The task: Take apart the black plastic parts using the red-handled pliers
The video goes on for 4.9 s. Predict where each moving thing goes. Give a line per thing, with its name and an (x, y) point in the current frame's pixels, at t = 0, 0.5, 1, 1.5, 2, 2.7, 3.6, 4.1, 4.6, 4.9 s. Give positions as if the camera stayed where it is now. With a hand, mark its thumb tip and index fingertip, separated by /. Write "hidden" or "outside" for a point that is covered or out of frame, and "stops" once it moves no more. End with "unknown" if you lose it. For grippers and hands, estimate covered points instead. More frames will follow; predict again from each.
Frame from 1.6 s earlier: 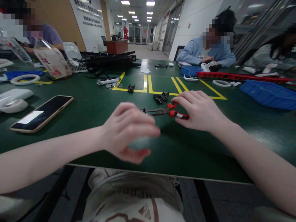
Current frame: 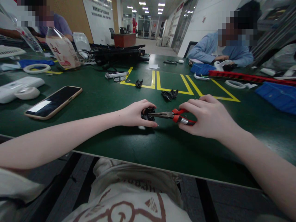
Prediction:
red-handled pliers: (175, 115) (177, 114) (181, 110) (181, 109) (183, 110) (178, 115) (178, 116) (178, 113) (177, 115) (176, 116)
black plastic part: (148, 114) (146, 114) (149, 115) (148, 115) (149, 120) (147, 120) (147, 117) stops
left hand: (156, 126)/(156, 109) (158, 120)/(158, 114) (156, 127)/(157, 111) (156, 129)/(156, 108) (155, 138)/(162, 114) (154, 138)/(158, 116) (156, 129)/(156, 118) (157, 127)/(155, 116) (156, 127)/(156, 114) (155, 127)/(156, 114)
right hand: (179, 119)/(179, 111) (180, 117)/(180, 108) (184, 112)/(185, 104) (183, 113)/(185, 105) (184, 117)/(184, 110) (182, 121)/(176, 110) (181, 120)/(178, 112) (181, 118)/(181, 109) (180, 121)/(179, 110) (180, 121)/(180, 112)

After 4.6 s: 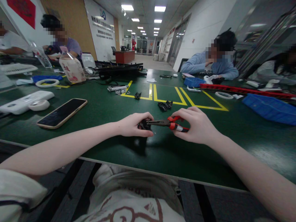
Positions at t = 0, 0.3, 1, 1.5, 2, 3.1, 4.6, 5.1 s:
left hand: (153, 135)/(152, 123) (152, 134)/(153, 123) (154, 132)/(150, 125) (154, 137)/(152, 123) (153, 135)/(151, 122) (152, 131)/(150, 115) (152, 131)/(151, 119) (152, 131)/(151, 115)
right hand: (174, 129)/(172, 119) (174, 129)/(173, 121) (173, 126)/(174, 117) (174, 125)/(174, 115) (172, 128)/(171, 119) (168, 129)/(168, 121) (169, 129)/(169, 121) (167, 130)/(167, 124)

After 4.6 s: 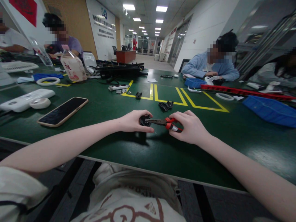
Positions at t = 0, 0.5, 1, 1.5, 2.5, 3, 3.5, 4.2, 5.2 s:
right hand: (169, 129)/(169, 121) (168, 131)/(168, 125) (170, 130)/(169, 122) (170, 132)/(168, 126) (168, 134)/(167, 128) (170, 132)/(167, 125) (170, 131)/(169, 123) stops

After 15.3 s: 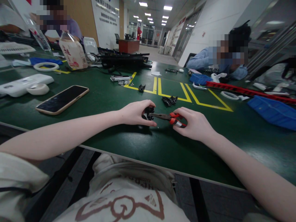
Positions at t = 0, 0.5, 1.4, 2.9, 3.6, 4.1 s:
left hand: (155, 125)/(155, 108) (154, 125)/(157, 104) (156, 126)/(155, 109) (154, 129)/(152, 114) (154, 132)/(150, 115) (154, 131)/(150, 115)

